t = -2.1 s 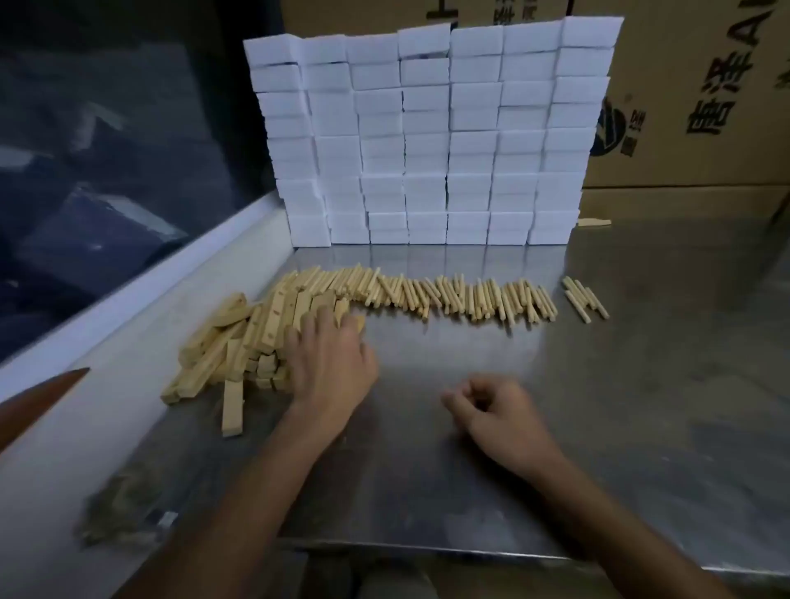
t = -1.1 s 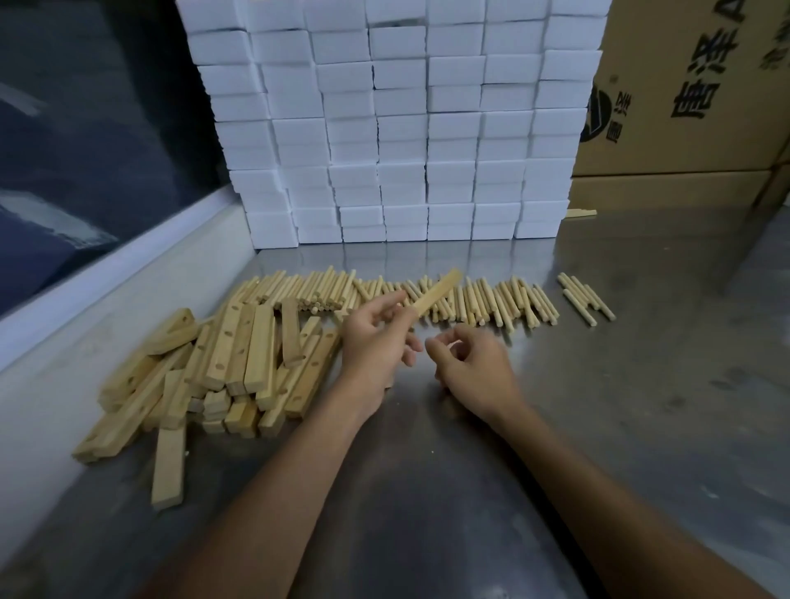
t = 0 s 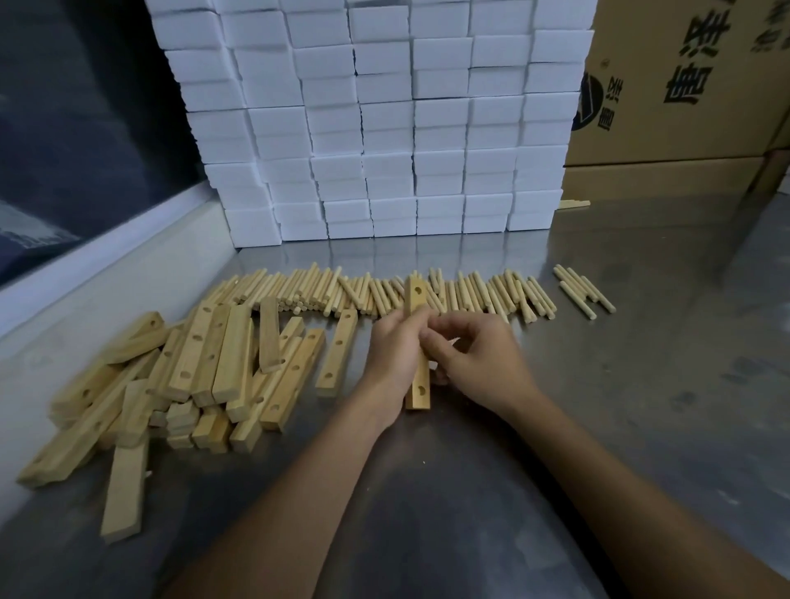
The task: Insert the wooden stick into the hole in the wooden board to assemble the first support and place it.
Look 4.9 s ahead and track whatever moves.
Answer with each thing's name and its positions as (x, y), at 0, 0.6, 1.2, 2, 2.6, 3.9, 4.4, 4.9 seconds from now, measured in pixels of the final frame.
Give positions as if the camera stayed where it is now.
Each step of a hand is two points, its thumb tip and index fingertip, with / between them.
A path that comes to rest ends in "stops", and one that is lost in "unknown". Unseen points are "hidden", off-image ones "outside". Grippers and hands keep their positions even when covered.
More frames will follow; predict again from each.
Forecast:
wooden board with holes: (418, 342) (374, 333) (379, 335) (361, 339) (359, 348) (381, 346) (385, 347) (401, 337)
round wooden stick: hidden hidden hidden (417, 308) (429, 402) hidden hidden (447, 278)
left hand: (427, 307)/(441, 316) (377, 309)/(388, 306) (382, 307)/(393, 307) (382, 300)/(381, 307) (371, 301)/(369, 316) (398, 308)/(417, 288) (409, 314)/(418, 286) (416, 311)/(418, 301)
right hand: (424, 329)/(415, 326) (446, 309)/(469, 305) (478, 283)/(486, 296) (417, 311)/(422, 305) (390, 365)/(387, 358) (417, 302)/(418, 301) (420, 299)/(424, 303) (432, 286)/(435, 281)

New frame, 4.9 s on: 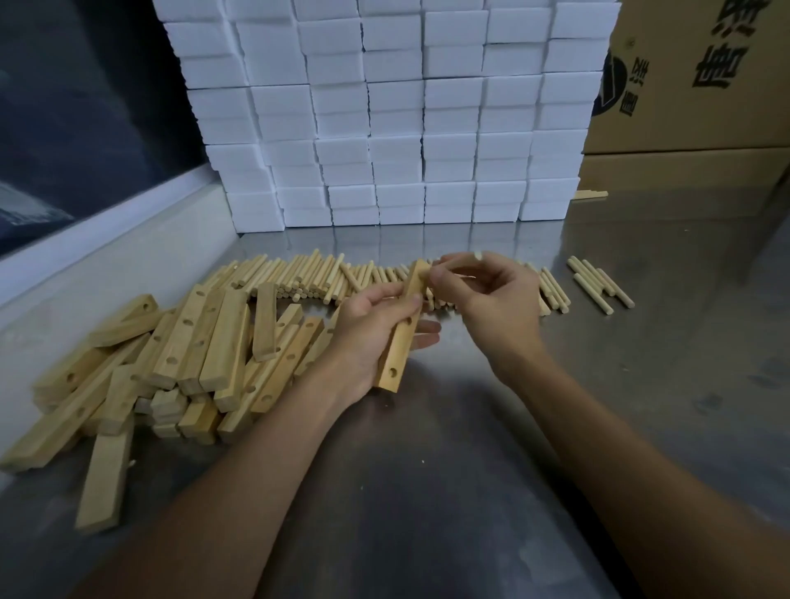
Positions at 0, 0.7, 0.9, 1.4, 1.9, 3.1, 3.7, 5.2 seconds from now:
wooden board with holes: (404, 327) (398, 340) (395, 338) (392, 334) (387, 329) (369, 324) (372, 317) (399, 310)
round wooden stick: (454, 264) (428, 265) (420, 260) (411, 255) (401, 251) (369, 244) (359, 240) (634, 380)
round wooden stick: hidden hidden hidden hidden hidden (415, 314) (429, 302) (425, 283)
left hand: (420, 300)/(422, 290) (388, 318)/(405, 297) (384, 319)/(395, 300) (381, 314)/(396, 299) (373, 306)/(394, 295) (385, 297)/(394, 311) (372, 300)/(386, 298) (401, 319)/(421, 316)
right hand: (437, 273)/(441, 268) (432, 297)/(427, 281) (462, 299)/(461, 282) (481, 303)/(489, 310) (501, 290)/(499, 293) (409, 312)/(410, 313) (423, 297)/(416, 288) (402, 288)/(410, 303)

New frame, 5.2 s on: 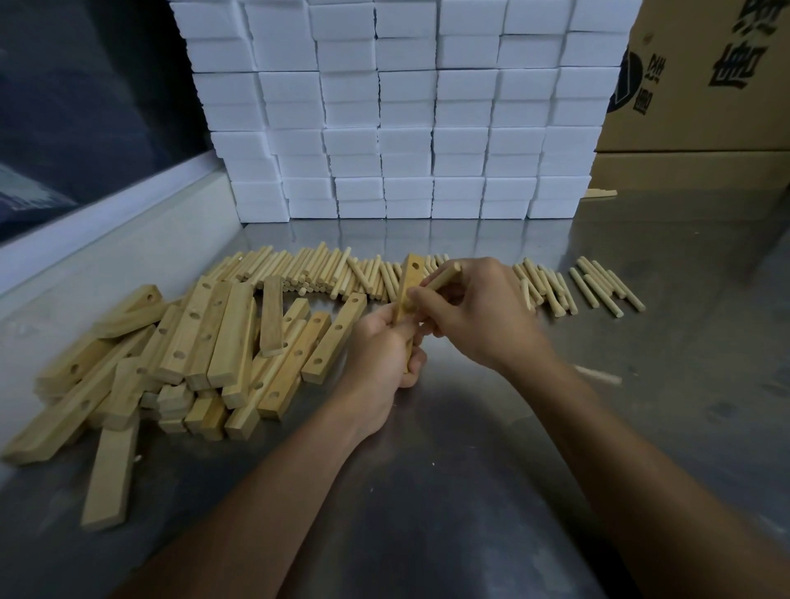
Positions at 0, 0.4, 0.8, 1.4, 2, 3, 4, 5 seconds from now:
wooden board with holes: (409, 309) (406, 312) (401, 310) (392, 311) (385, 305) (385, 303) (389, 306) (406, 324)
round wooden stick: (437, 282) (428, 278) (423, 276) (404, 271) (392, 264) (396, 260) (406, 271) (419, 274)
round wooden stick: hidden hidden hidden hidden hidden (432, 276) (423, 313) (378, 297)
left hand: (411, 318)/(432, 315) (409, 316)/(428, 316) (408, 312)/(425, 313) (400, 312)/(409, 312) (380, 296)/(401, 306) (382, 294)/(405, 302) (385, 304)/(409, 304) (401, 311)/(424, 318)
right hand: (414, 286)/(421, 302) (402, 281)/(420, 301) (409, 296)/(413, 300) (514, 308)/(513, 305) (519, 285)/(520, 260) (434, 279)/(429, 284) (402, 322)/(401, 335) (439, 313)/(428, 282)

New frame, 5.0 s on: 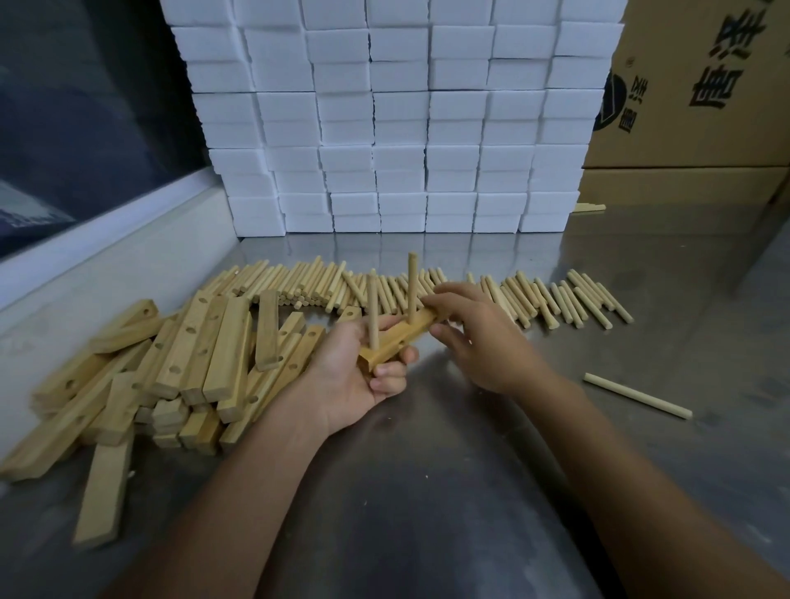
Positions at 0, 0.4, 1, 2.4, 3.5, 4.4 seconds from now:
wooden board with holes: (400, 337) (401, 314) (380, 322) (358, 330) (355, 335) (382, 264)
round wooden stick: (412, 288) (427, 273) (384, 278) (364, 282) (370, 293) (393, 229)
round wooden stick: (373, 311) (371, 269) (336, 263) (350, 253) (360, 261) (354, 219)
round wooden stick: hidden hidden hidden (480, 276) (378, 327) (435, 239)
left hand: (395, 325)/(417, 332) (317, 272)/(401, 309) (363, 304)/(380, 299) (336, 298)/(379, 304) (332, 308)/(385, 309) (397, 320)/(398, 334)
right hand: (433, 326)/(422, 296) (433, 318)/(435, 305) (445, 293)/(446, 312) (494, 267)/(500, 267) (376, 315)/(386, 307) (415, 270)/(420, 268)

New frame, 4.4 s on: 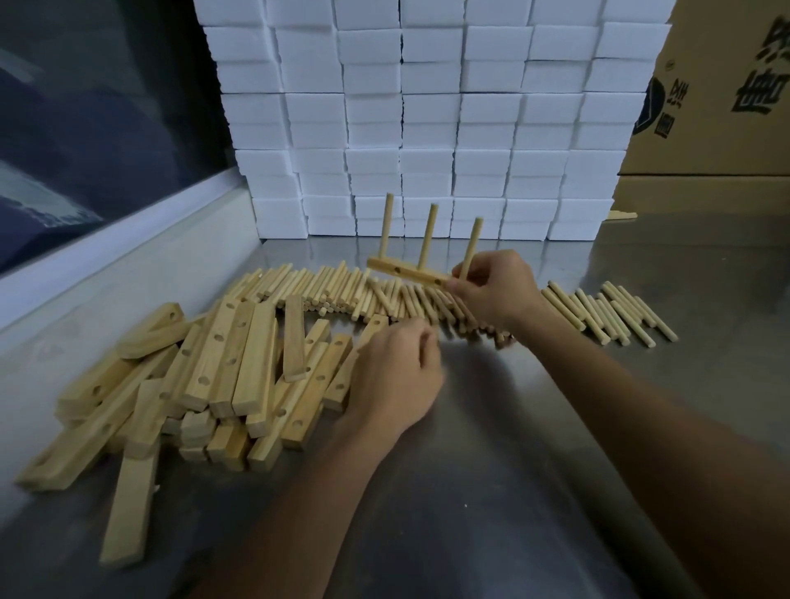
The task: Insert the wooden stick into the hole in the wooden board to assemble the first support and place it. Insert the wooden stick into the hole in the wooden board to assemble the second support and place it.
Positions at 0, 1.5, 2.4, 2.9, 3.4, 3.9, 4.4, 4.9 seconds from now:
wooden board with holes: (413, 273) (400, 250) stops
wooden board with holes: (353, 361) hidden (419, 313) (428, 350) (403, 348) (408, 350) (390, 352) (393, 352)
round wooden stick: (427, 237) (400, 222) stops
round wooden stick: (386, 226) (370, 221) stops
round wooden stick: (470, 248) (431, 224) stops
round wooden stick: hidden hidden hidden hidden hidden hidden (458, 300) (454, 333)
left hand: (429, 332)/(430, 347) (386, 335)/(372, 326) (432, 313)/(425, 299) (426, 309)/(448, 314) (401, 309)/(417, 316) (417, 318)/(427, 324) (418, 309)/(418, 318) (423, 314)/(423, 321)
right hand: (446, 279)/(451, 277) (461, 255)/(454, 257) (443, 309)/(445, 303) (434, 325)/(420, 321) (469, 317)/(484, 304) (478, 320)/(485, 323) (496, 306)/(491, 318) (444, 333)/(441, 331)

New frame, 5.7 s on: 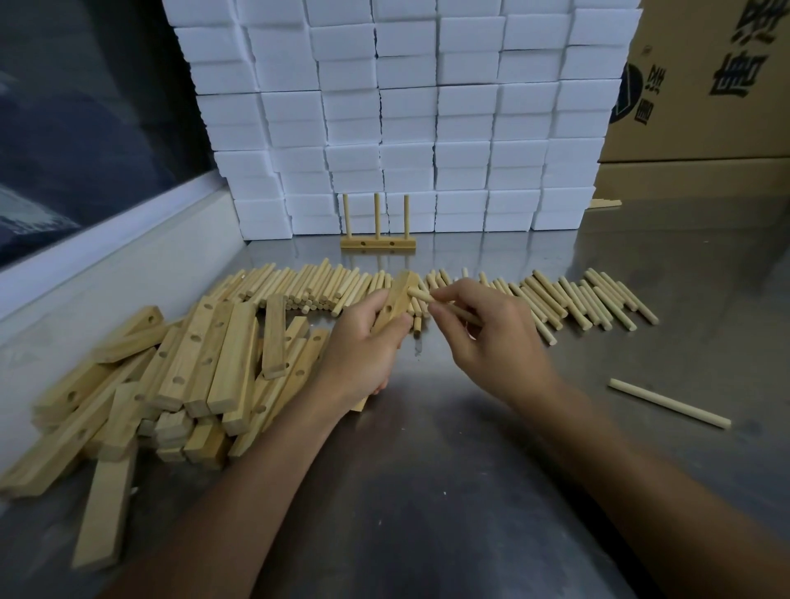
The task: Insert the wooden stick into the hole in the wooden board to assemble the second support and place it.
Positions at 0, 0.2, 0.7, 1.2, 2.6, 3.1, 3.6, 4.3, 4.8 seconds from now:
wooden board with holes: (383, 338) (383, 336) (394, 334) (395, 333) (387, 319) (383, 314) (386, 316) (394, 319) (408, 322)
round wooden stick: (444, 306) (444, 307) (435, 303) (436, 304) (404, 245) (395, 242) (402, 241) (409, 244) (436, 248)
round wooden stick: hidden hidden hidden hidden hidden (464, 290) (445, 304) (449, 299) (449, 294)
left hand: (405, 309)/(421, 317) (410, 313)/(424, 305) (416, 319)/(415, 317) (422, 320)/(421, 289) (389, 313)/(391, 305) (383, 307)/(391, 304) (409, 313)/(408, 319) (410, 321)/(417, 323) (415, 329)/(430, 316)
right hand: (435, 304)/(435, 298) (436, 304)/(440, 304) (441, 294)/(426, 321) (445, 293)/(428, 319) (474, 319)/(488, 332) (492, 276)/(494, 294) (484, 277)/(473, 285) (445, 297)/(439, 297) (448, 294)/(442, 292)

